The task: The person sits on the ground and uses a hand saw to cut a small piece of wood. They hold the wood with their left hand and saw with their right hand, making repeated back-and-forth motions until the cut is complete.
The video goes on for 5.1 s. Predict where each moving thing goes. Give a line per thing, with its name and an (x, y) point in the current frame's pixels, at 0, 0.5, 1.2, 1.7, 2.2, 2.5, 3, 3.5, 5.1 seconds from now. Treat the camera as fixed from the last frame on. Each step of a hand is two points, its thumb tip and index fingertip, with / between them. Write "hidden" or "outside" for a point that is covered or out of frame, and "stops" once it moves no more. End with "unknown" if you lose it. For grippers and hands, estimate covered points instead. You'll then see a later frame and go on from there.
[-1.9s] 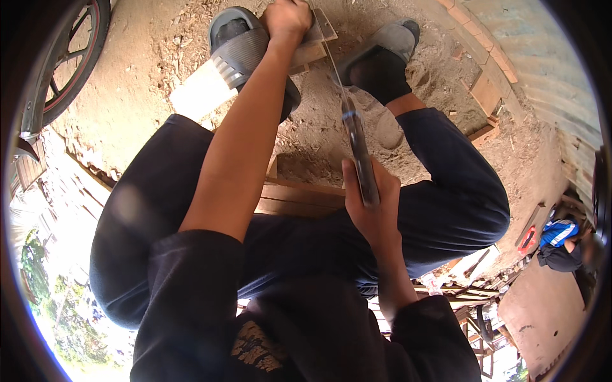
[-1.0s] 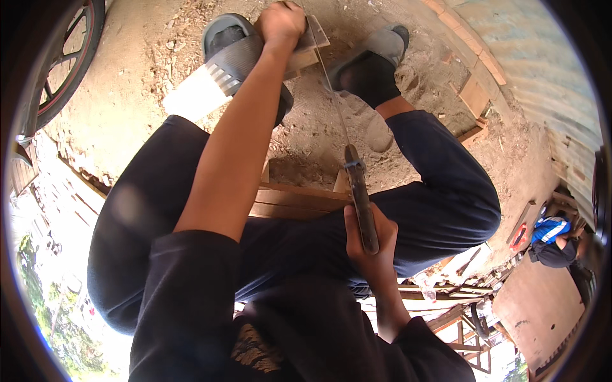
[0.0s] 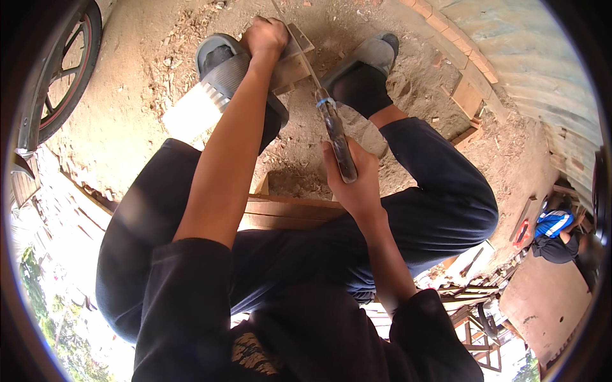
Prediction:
hand saw with dark handle: (322, 95) (328, 116) (322, 109) (320, 98) (324, 120) (323, 111) (316, 91) (326, 130) (322, 125)
left hand: (272, 21)/(261, 26) (280, 19)/(274, 25) (280, 25)/(273, 32) (288, 27)/(278, 31) (283, 23)/(272, 31) (283, 24)/(275, 31) (285, 26)/(276, 31) (279, 20)/(269, 31) (274, 29)/(273, 37)
right hand: (324, 150)/(332, 153) (333, 163)/(337, 171) (323, 160)/(325, 158) (321, 146)/(320, 133) (323, 160)/(328, 165) (325, 157)/(328, 164) (319, 141)/(321, 139) (322, 167)/(326, 164) (322, 166)/(326, 165)

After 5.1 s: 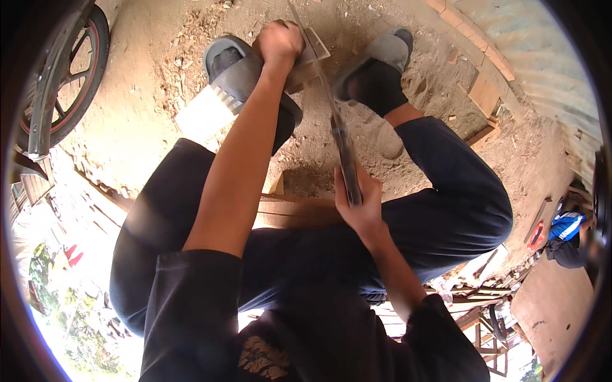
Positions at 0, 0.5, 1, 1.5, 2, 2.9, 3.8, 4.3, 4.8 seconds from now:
hand saw with dark handle: (337, 121) (328, 89) (350, 153) (340, 124) (347, 148) (335, 107) (334, 111) stops
left hand: (284, 23)/(284, 31) (296, 21)/(282, 26) (284, 18)/(279, 23) (288, 16)/(282, 23) (279, 15)/(269, 25) (286, 15)/(277, 23) stops
right hand: (336, 164)/(341, 163) (328, 141)/(334, 151) (348, 202)/(351, 203) (340, 184)/(345, 187) (343, 203)/(351, 203) (338, 163)/(359, 121) (341, 179)/(353, 130) (351, 179)/(369, 136) (330, 178)/(358, 129)

